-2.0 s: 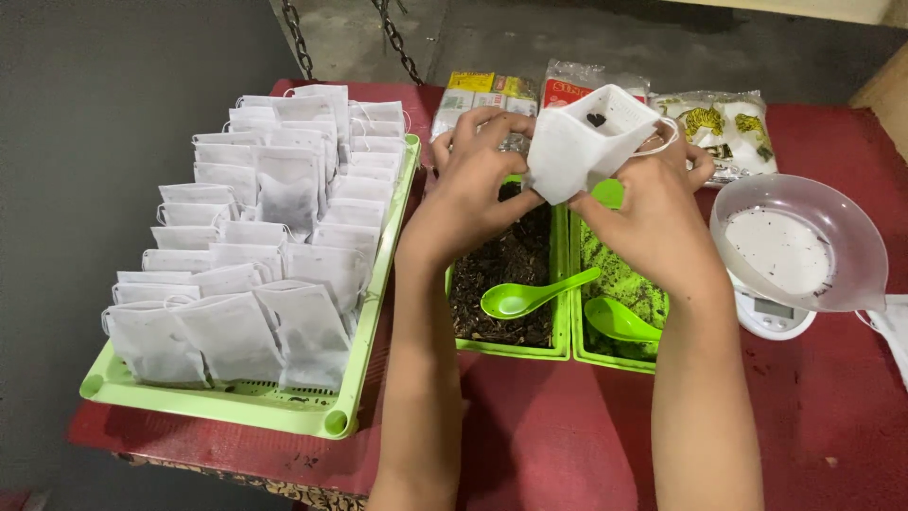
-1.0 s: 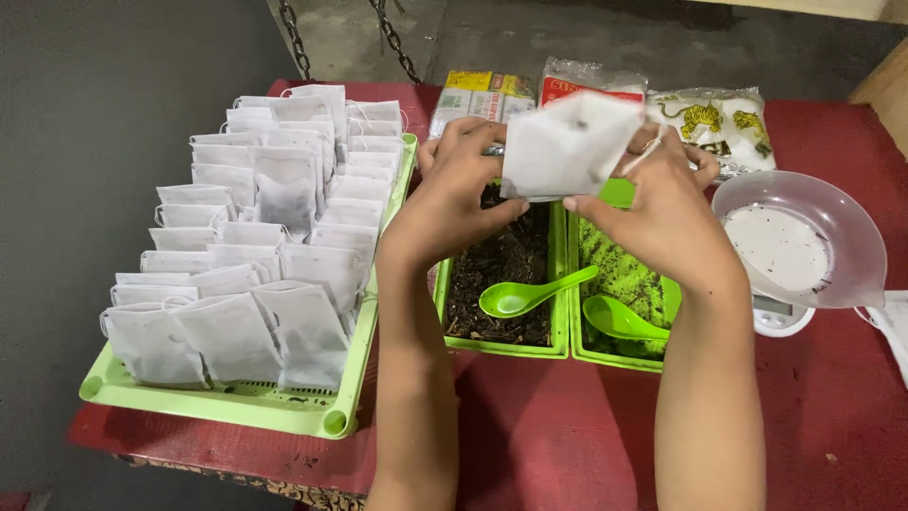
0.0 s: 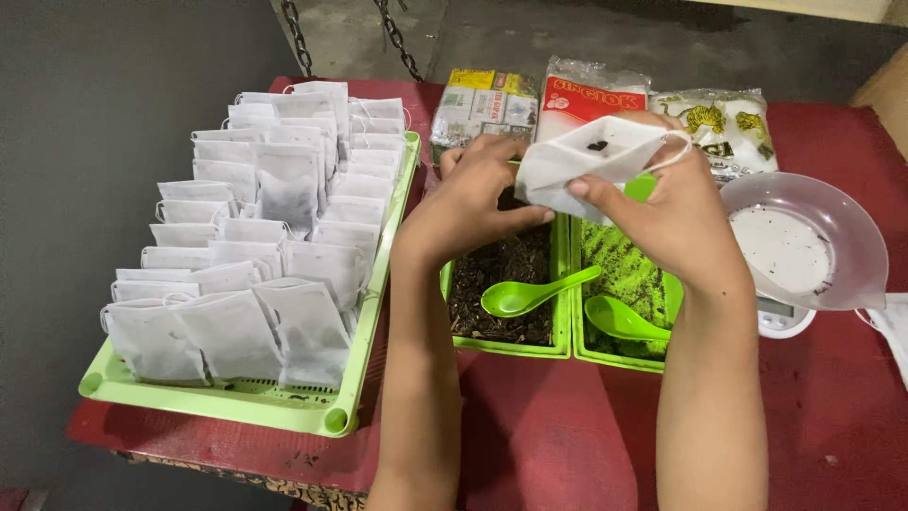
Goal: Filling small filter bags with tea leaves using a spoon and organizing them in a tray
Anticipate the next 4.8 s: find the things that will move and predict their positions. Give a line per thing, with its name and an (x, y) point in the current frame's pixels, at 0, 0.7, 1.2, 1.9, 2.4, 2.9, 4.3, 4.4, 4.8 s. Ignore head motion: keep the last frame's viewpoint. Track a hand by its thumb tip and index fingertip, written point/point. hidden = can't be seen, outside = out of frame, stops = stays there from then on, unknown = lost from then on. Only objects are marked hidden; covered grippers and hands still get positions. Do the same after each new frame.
white drawstring filter bag: (582, 168) (565, 181) (569, 177) (555, 199) (555, 200) (573, 186) (547, 192) (550, 201) (572, 204)
left hand: (551, 219)/(546, 186) (541, 192)/(554, 175) (540, 185)/(536, 177) (552, 188)/(540, 183) (554, 182)/(537, 186) (558, 227)/(546, 204) (535, 170)/(526, 166) (545, 175)/(534, 175) (557, 182)/(546, 167)
right hand: (577, 184)/(603, 128) (586, 191)/(570, 176) (580, 195)/(608, 107) (585, 177)/(580, 162) (581, 179)/(578, 178) (596, 158)/(595, 152) (572, 183)/(566, 149) (564, 180)/(560, 161) (568, 175)/(607, 174)

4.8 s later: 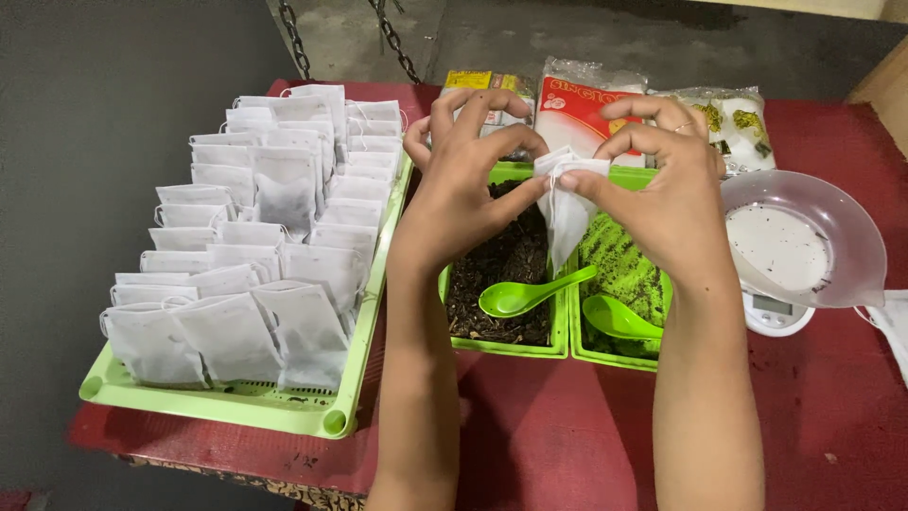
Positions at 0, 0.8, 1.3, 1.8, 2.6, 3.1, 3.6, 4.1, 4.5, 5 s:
white drawstring filter bag: (566, 203) (547, 206) (547, 203) (540, 195) (514, 182) (509, 181) (498, 174) (503, 175) (503, 178) (481, 195)
green plastic spoon: (529, 295) (529, 295) (529, 295) (529, 295) (529, 295) (528, 274) (517, 212) (507, 268) (527, 260) (566, 235)
left hand: (551, 181)/(540, 166) (531, 176)/(532, 176) (530, 186)/(524, 177) (562, 254)/(569, 155) (492, 217)/(493, 205) (485, 214)/(490, 190) (472, 209)/(479, 183) (474, 210)/(481, 190) (474, 215)/(481, 193) (449, 229)/(447, 230)
right hand: (562, 173)/(600, 173) (570, 182)/(571, 177) (569, 183)/(588, 170) (557, 181)/(571, 169) (568, 253)/(591, 243) (567, 244)/(584, 234) (565, 211)/(568, 203) (523, 254)/(520, 249) (543, 225)/(557, 225) (623, 174)/(616, 179)

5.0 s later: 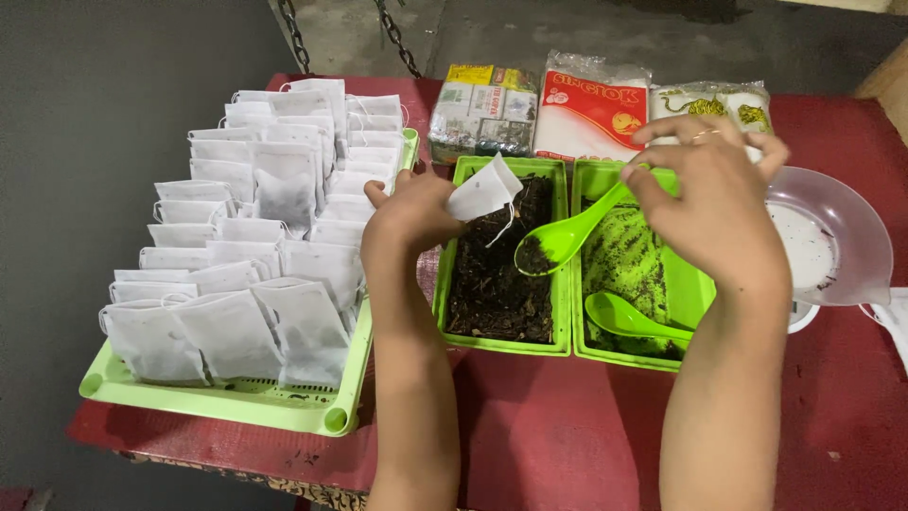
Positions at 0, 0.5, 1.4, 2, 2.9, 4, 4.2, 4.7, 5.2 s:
white drawstring filter bag: (484, 192) (499, 203) (492, 151) (486, 138) (571, 150) (585, 84) (583, 97) (572, 112) (588, 138)
green plastic spoon: (570, 233) (596, 168) (629, 95) (524, 279) stops
left hand: (451, 225)/(449, 227) (463, 233)/(469, 236) (500, 194)/(483, 181) (489, 180)/(466, 162) (550, 210)/(512, 132) (548, 168)/(546, 148) (545, 175)/(541, 162) (549, 176)/(537, 159) (553, 196)/(539, 158)
right hand: (629, 171)/(621, 176) (688, 121)/(684, 131) (735, 85)/(721, 88) (585, 237)/(588, 239) (616, 138)/(624, 139) (582, 158)/(590, 147) (571, 181)/(579, 155) (564, 189)/(584, 181) (569, 191)/(573, 183)

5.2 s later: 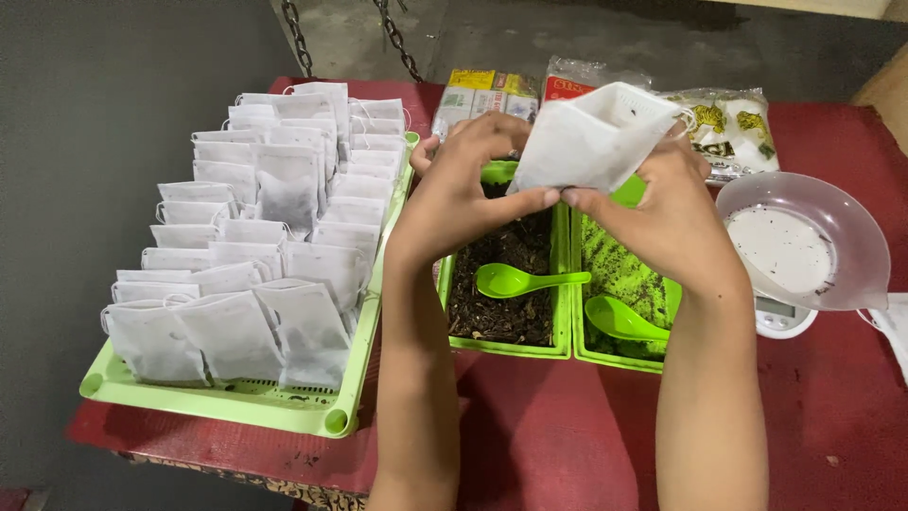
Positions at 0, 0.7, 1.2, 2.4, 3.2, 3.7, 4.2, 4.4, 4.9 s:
white drawstring filter bag: (589, 142) (594, 154) (588, 138) (604, 164) (596, 144) (586, 150) (587, 129) (583, 127) (581, 136)
left hand: (554, 199)/(540, 162) (569, 235)/(565, 176) (563, 209)/(544, 192) (575, 221)/(571, 182) (562, 189)/(556, 176) (556, 167)/(552, 168) (564, 181)/(550, 171) (562, 163)/(556, 161) (553, 168)/(546, 168)
right hand: (570, 194)/(574, 187) (582, 166)/(600, 116) (573, 185)/(577, 181) (570, 186)/(585, 128) (600, 151)/(598, 174) (597, 154)/(587, 145) (587, 157)/(586, 156) (592, 157)/(579, 147) (596, 160)/(601, 151)

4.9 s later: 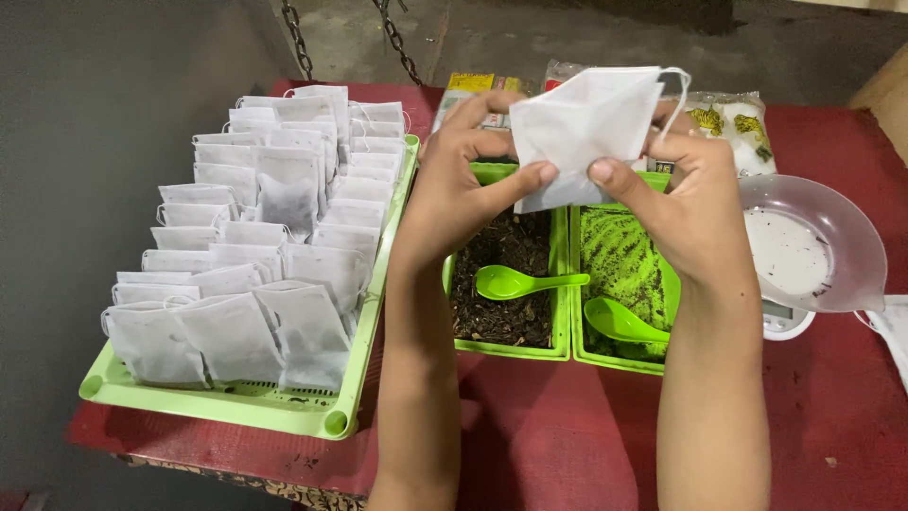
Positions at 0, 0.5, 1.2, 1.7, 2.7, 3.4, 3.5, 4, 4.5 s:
white drawstring filter bag: (579, 138) (579, 155) (587, 207) (575, 207) (559, 198) (553, 202) (557, 197) (548, 185) (498, 171)
left hand: (551, 169)/(545, 169) (550, 175)/(555, 163) (571, 183)/(565, 174) (574, 195)/(541, 128) (557, 171)/(545, 150) (540, 165)/(537, 165) (546, 176)/(538, 145) (544, 258)/(545, 172) (479, 212)/(477, 193)
right hand: (594, 161)/(599, 152) (599, 164)/(598, 109) (564, 197)/(580, 188) (585, 168)/(595, 161) (579, 167)/(589, 159) (583, 169)/(596, 162) (589, 161)/(599, 157) (592, 167)/(601, 152) (577, 266)/(600, 273)

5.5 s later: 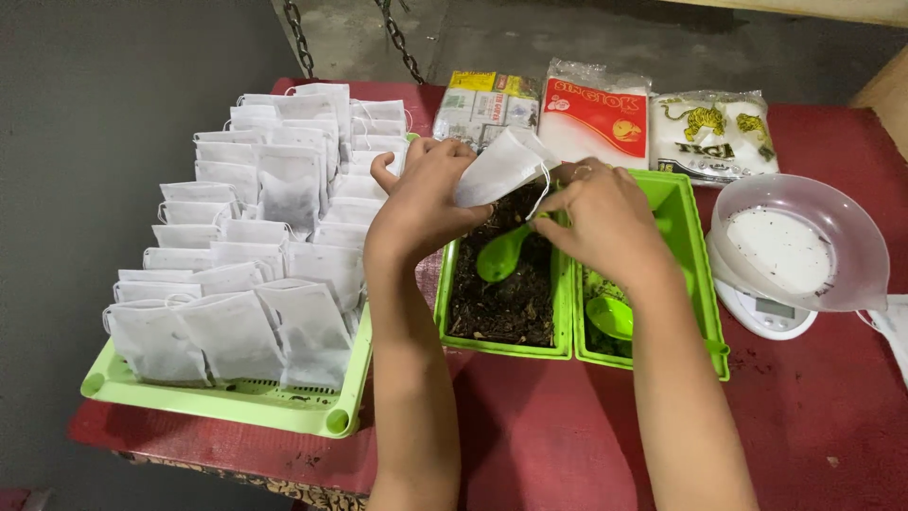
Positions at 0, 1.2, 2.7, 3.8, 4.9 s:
white drawstring filter bag: (502, 168) (499, 182) (507, 198) (491, 194) (557, 140)
green plastic spoon: (512, 244) (560, 241) (591, 163) (599, 168) (527, 275)
left hand: (485, 214)/(481, 183) (473, 227)/(470, 211) (479, 242)/(481, 238) (460, 231)/(463, 231) (531, 181)/(524, 151)
right hand: (541, 225)/(543, 214) (592, 208)/(591, 209) (650, 134)/(646, 140) (675, 136)/(676, 138) (560, 159)/(570, 150)

